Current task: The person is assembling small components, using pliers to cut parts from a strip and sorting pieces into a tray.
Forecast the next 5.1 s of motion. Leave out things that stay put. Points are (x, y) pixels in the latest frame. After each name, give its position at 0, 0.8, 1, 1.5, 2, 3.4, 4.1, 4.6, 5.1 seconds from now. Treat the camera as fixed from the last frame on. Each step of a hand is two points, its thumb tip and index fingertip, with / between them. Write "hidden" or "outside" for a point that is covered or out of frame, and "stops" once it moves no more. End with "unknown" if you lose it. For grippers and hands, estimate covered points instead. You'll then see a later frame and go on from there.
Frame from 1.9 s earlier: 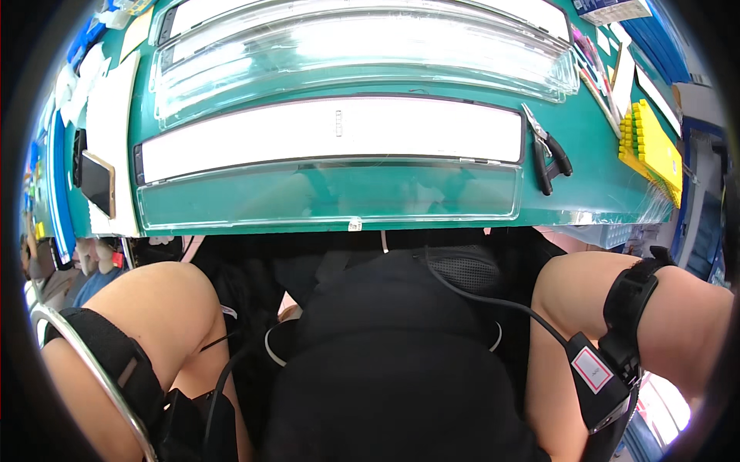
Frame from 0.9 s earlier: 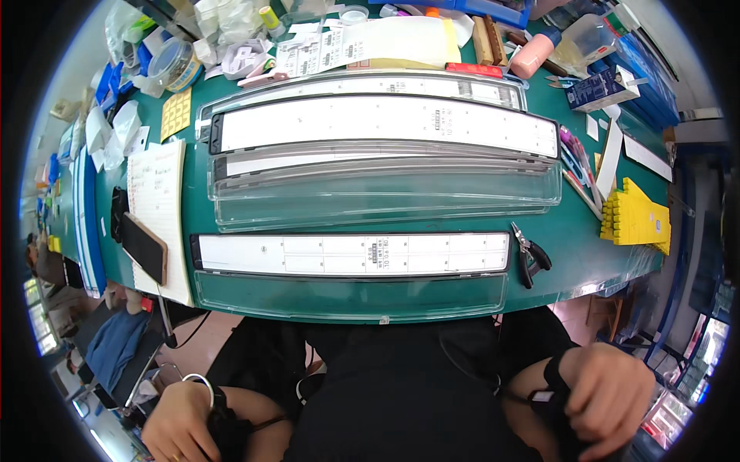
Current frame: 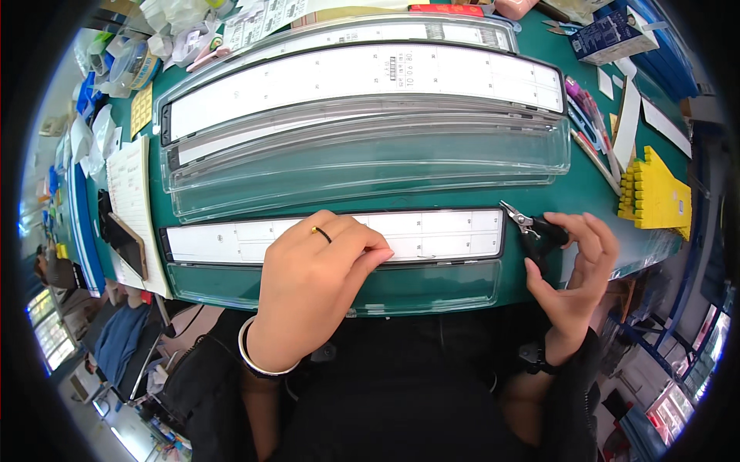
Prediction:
black-handled pliers: (531, 230) (568, 248) (552, 255) (536, 263) (530, 266) (534, 259) stops
left hand: (385, 256)/(374, 249) (452, 261)/(452, 257) (458, 262)/(458, 257) (468, 257)/(464, 249) (467, 256)/(464, 248) (435, 317)/(455, 260) (436, 315)/(457, 261) unknown
right hand: (529, 262)/(572, 215) (547, 266)/(587, 236) (545, 275)/(581, 234) (539, 285)/(562, 258) (532, 281)/(557, 261) (526, 269)/(560, 263) (531, 267)/(562, 268) (533, 264)/(565, 263) (534, 260)/(562, 261)

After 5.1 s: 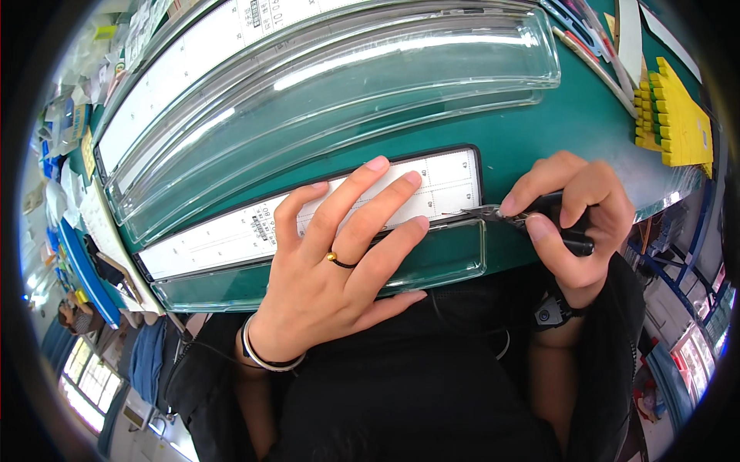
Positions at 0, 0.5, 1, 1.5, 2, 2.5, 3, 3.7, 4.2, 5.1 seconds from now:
black-handled pliers: (526, 219) (527, 219) (553, 214) (536, 170) stops
yellow notched strip: (681, 118) (681, 118) (681, 118) (681, 118) (672, 118) (685, 120) (663, 44) stops
left hand: (414, 290)/(413, 226) (394, 292)/(398, 227) (340, 291)/(318, 236) (325, 277)/(294, 238) (325, 271)/(292, 234) stops
right hand: (528, 217)/(568, 219) (528, 218)/(568, 216) (543, 210)/(582, 203) (613, 175)/(635, 174) (649, 150)/(678, 136) (687, 188)/(718, 187) (616, 93)/(673, 57) (616, 167)/(644, 82) (632, 175)/(630, 109) (618, 146)/(639, 79)

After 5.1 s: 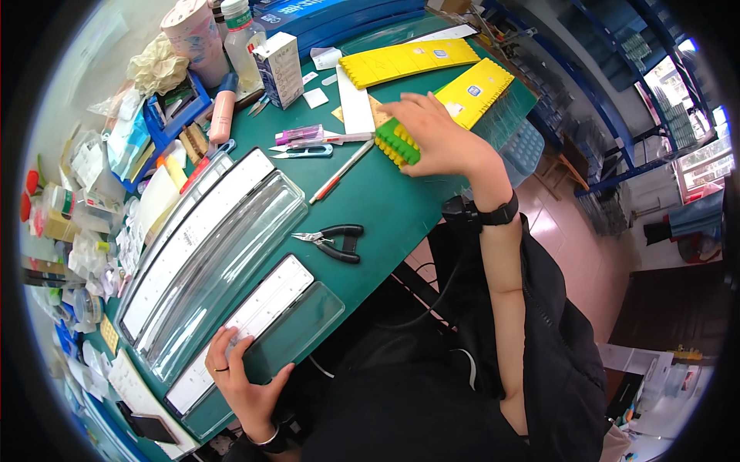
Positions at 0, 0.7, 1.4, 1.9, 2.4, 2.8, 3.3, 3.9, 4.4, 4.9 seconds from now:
stack of yellow and green notched strips: (452, 110) (444, 108) (464, 152) (452, 128) (452, 128) (452, 128) (452, 128) (462, 140) (483, 153) (473, 149)
right hand: (413, 169)/(382, 119) (423, 161)/(374, 115) (440, 204)/(402, 177) (470, 175)/(464, 122) (485, 137)/(487, 131) (488, 136)/(493, 131) (515, 80)/(512, 80) (509, 98)/(515, 96) (509, 128)/(515, 127) (503, 184)/(497, 202)

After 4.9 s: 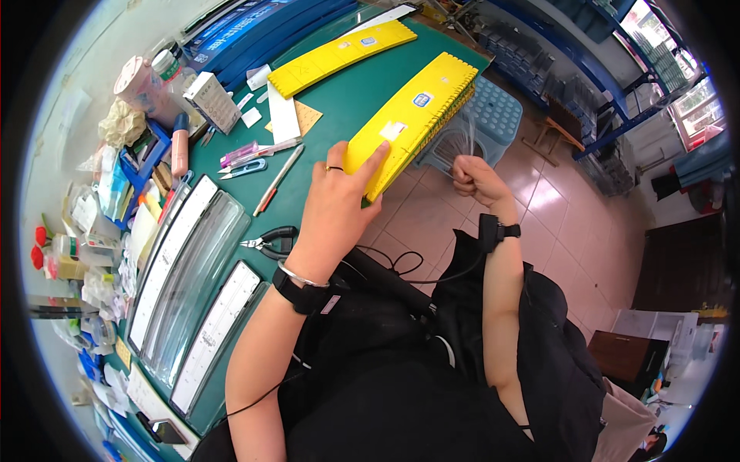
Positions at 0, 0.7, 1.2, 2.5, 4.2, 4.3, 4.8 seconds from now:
stack of yellow and green notched strips: (402, 128) (401, 127) (400, 126) (398, 129) (399, 132) (400, 131) (389, 136)
right hand: (461, 158)/(458, 178) (490, 172)/(484, 178) (486, 183)/(482, 183) (436, 124)/(436, 114) (439, 120)/(440, 115) (440, 117)/(442, 111) (542, 188)/(538, 167)

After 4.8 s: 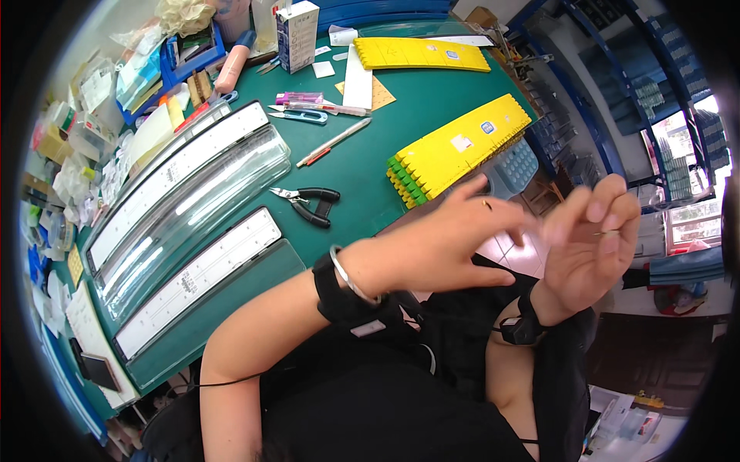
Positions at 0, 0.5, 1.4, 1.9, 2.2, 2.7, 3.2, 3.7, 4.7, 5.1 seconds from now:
thin clear lines with small hooks: (605, 233) (681, 262) (638, 247) (609, 225) (616, 227) (643, 248) (638, 236) (658, 250) (631, 224) (631, 219)
left hand: (505, 269)/(528, 219) (465, 231)/(466, 225) (462, 248)/(465, 241) (454, 249)/(467, 243) (448, 246)/(463, 240) (452, 228)/(456, 222) (465, 244)/(461, 236) (445, 232)/(466, 196) (462, 233)/(454, 219) (466, 222)/(460, 218)
right hand: (610, 236)/(607, 223) (681, 263)/(674, 257) (643, 248)/(642, 234) (610, 220)/(613, 210) (609, 219)/(613, 210) (640, 245)/(644, 235) (639, 237)/(642, 225) (657, 254)/(663, 239) (637, 230)/(639, 217) (635, 224)/(636, 212)

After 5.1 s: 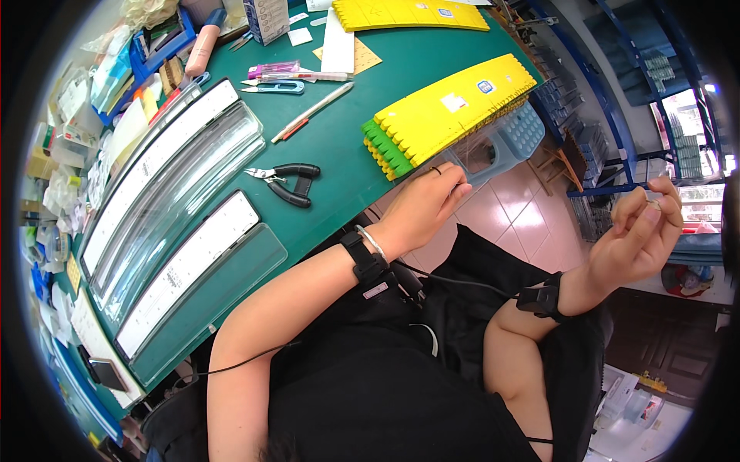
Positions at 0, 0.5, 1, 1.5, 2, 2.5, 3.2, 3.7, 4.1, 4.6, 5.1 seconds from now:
thin clear lines with small hooks: (652, 199) (673, 218) (649, 199) (654, 226) (678, 270) (678, 322) (663, 296) (650, 284) (640, 286) (643, 285) (638, 279)
left hand: (465, 192)/(459, 189) (455, 190)/(462, 183) (460, 225)/(456, 216) (443, 261)/(429, 262) (416, 261)/(405, 254) (467, 192)/(472, 165) (455, 170)/(456, 166) (451, 193)/(447, 187) (452, 189)/(453, 179) (451, 194)/(449, 185) (462, 185)/(459, 177)
right hand: (656, 204)/(658, 191) (672, 221)/(674, 208) (655, 205)/(655, 190) (658, 230)/(660, 212) (676, 272)/(677, 251) (665, 330)/(673, 313) (657, 301)/(660, 285) (645, 289)/(648, 271) (634, 294)/(638, 272) (636, 295)/(641, 272) (634, 285)/(636, 268)

